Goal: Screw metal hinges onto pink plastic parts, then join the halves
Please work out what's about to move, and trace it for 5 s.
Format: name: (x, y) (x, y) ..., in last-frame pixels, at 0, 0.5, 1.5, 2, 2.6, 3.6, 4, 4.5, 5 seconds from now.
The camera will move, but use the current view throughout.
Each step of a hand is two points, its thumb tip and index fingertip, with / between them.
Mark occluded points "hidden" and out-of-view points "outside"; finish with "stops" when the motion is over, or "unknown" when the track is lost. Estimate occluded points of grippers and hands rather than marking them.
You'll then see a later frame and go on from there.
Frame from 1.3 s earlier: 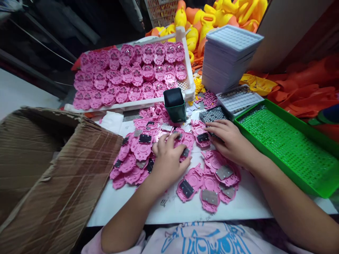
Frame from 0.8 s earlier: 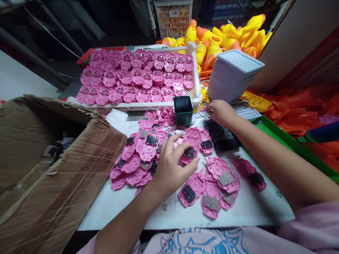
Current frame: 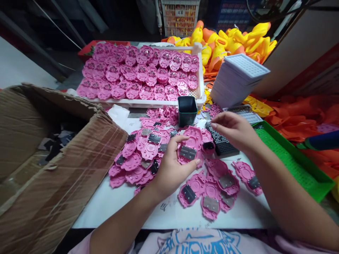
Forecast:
pink plastic shell with dark plate: (190, 146) (205, 161) (206, 164) (208, 167) (211, 166) (234, 143) (233, 143) (217, 153) (206, 167)
small pink plastic clasp: hidden hidden hidden hidden hidden hidden hidden (206, 146) (201, 152)
left hand: (198, 159)/(188, 138) (205, 175)/(205, 146) (204, 177)/(209, 149) (206, 182)/(214, 152) (209, 182)/(217, 152) (167, 119)/(170, 118) (166, 119)/(168, 117) (205, 150)/(203, 143) (199, 155)/(202, 152)
right hand: (211, 124)/(211, 123) (217, 144)/(214, 145) (217, 145)/(215, 152) (216, 146)/(217, 152) (221, 148)/(218, 150) (235, 136)/(232, 133) (234, 137)/(230, 134) (217, 148)/(212, 145) (204, 163)/(202, 160)

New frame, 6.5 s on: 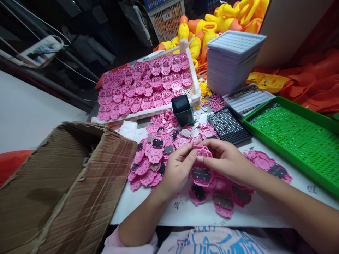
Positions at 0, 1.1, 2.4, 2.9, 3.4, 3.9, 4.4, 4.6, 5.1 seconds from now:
pink plastic shell with dark plate: (202, 167) (199, 166) (191, 177) (184, 162) (185, 157) (195, 141) (207, 133) stops
left hand: (197, 151)/(200, 143) (194, 151)/(197, 150) (191, 159)/(191, 149) (180, 145)/(178, 135) (176, 141)/(178, 133) (180, 143)/(177, 128) (205, 164)/(201, 156) (204, 163)/(201, 156) (204, 162)/(202, 160)
right hand: (197, 158)/(194, 151) (205, 159)/(201, 156) (210, 167)/(204, 158) (198, 175)/(194, 169) (195, 172)/(189, 161) (204, 158)/(199, 145) (213, 146)/(209, 133) (215, 144)/(211, 131) (219, 129)/(217, 127)

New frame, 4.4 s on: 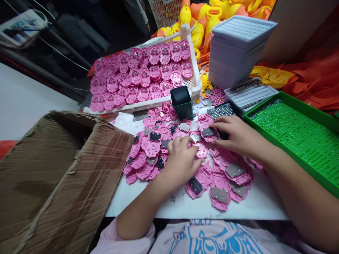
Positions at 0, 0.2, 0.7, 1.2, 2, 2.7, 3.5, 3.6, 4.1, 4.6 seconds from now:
pink plastic shell with gray plate: (200, 148) (200, 148) (197, 146) (187, 143) (169, 159) (195, 165) (191, 166) (191, 167) (190, 171) (166, 179)
left hand: (203, 159)/(199, 151) (202, 158)/(199, 151) (202, 156)/(200, 155) (186, 142)/(190, 141) (170, 136)/(185, 138) (200, 145)/(208, 154) (202, 152)/(204, 147) (200, 153)/(205, 147) (195, 184)/(218, 166) (169, 190)/(207, 180)
right hand: (212, 141)/(208, 127) (214, 139)/(211, 126) (220, 123)/(217, 121) unknown

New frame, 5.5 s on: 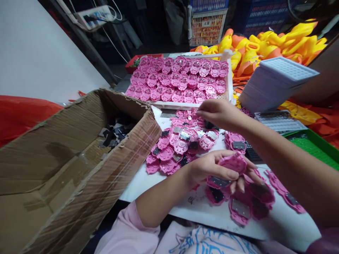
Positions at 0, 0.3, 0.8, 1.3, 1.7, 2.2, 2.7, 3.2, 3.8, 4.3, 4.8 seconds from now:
pink plastic shell with gray plate: (230, 168) (223, 158) (226, 160) (223, 156) (234, 168) (239, 167) (241, 169) (235, 171) (231, 174) (226, 163) (221, 155)
small pink plastic clasp: (197, 113) (254, 134) (236, 151) (239, 150) (239, 149) (239, 150) (239, 153) (236, 155) hidden hidden hidden
left hand: (235, 176)/(254, 170) (234, 152)/(236, 141) (241, 158)/(231, 145) (224, 139)/(228, 144) (231, 144)/(239, 145) (235, 147)/(233, 148) (238, 151)/(232, 158) (236, 153)/(230, 159) (237, 152)/(227, 156) (229, 146)/(224, 139) (222, 139)/(219, 133)
right hand: (198, 115)/(198, 117) (253, 133)/(250, 134) (241, 157)/(236, 156) (244, 157)/(242, 155) (246, 160)/(244, 157) (247, 163)/(247, 159) (245, 165)/(246, 159) (239, 164)/(244, 161) (250, 166)/(249, 164) (235, 176)/(237, 167) (228, 173)/(224, 169)

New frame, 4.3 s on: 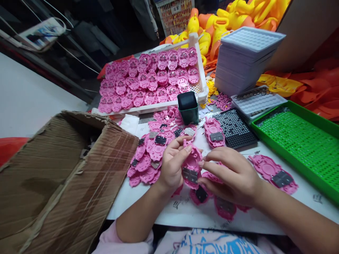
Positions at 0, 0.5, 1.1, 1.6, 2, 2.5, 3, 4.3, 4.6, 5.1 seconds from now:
pink plastic shell with gray plate: (191, 167) (189, 157) (201, 154) (206, 150) (203, 174) (207, 176) (207, 177) (208, 181) stops
pink plastic shell with gray plate: hidden hidden hidden hidden hidden (195, 158) (193, 154) (189, 148) (195, 161) (203, 164)
left hand: (192, 147)/(190, 138) (186, 139)/(185, 133) (189, 142)/(186, 129) (199, 166)/(199, 156) (195, 161)/(195, 154) (196, 163)/(195, 152) (196, 160)/(193, 141) (199, 156)/(190, 133) (200, 154)/(199, 141) (206, 161)/(199, 136)
right hand: (202, 178)/(202, 169) (200, 174)/(195, 171) (205, 174)/(203, 163) (210, 167)/(207, 154) (209, 192)/(202, 180) (209, 195)/(209, 183) (207, 194)/(208, 181) (215, 108)/(217, 105) (210, 134)/(210, 129) (214, 154)/(210, 155)

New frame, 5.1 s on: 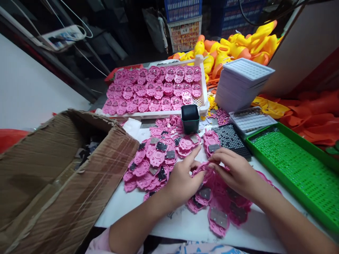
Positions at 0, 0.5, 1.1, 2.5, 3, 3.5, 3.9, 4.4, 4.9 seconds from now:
pink plastic shell with gray plate: (202, 173) (203, 174) (209, 175) (208, 179) (212, 159) (211, 162) (212, 161) (209, 161) (198, 175)
small pink plastic clasp: hidden hidden hidden hidden hidden hidden (173, 127) (189, 150) (191, 157)
left hand: (204, 171)/(199, 146) (200, 174)/(205, 151) (203, 178)/(214, 155) (205, 181)/(207, 159) (173, 126)/(175, 129) (174, 133)/(176, 131) (173, 130)/(175, 126) (192, 154)/(187, 147) (192, 165)/(189, 161)
right hand: (212, 164)/(209, 165) (211, 165)/(210, 167) (213, 169)/(210, 173) (209, 186)/(206, 172) (215, 165)/(214, 157) (215, 166)/(211, 158) (216, 165)/(213, 158) (211, 164)/(210, 157) (199, 180)/(200, 173)

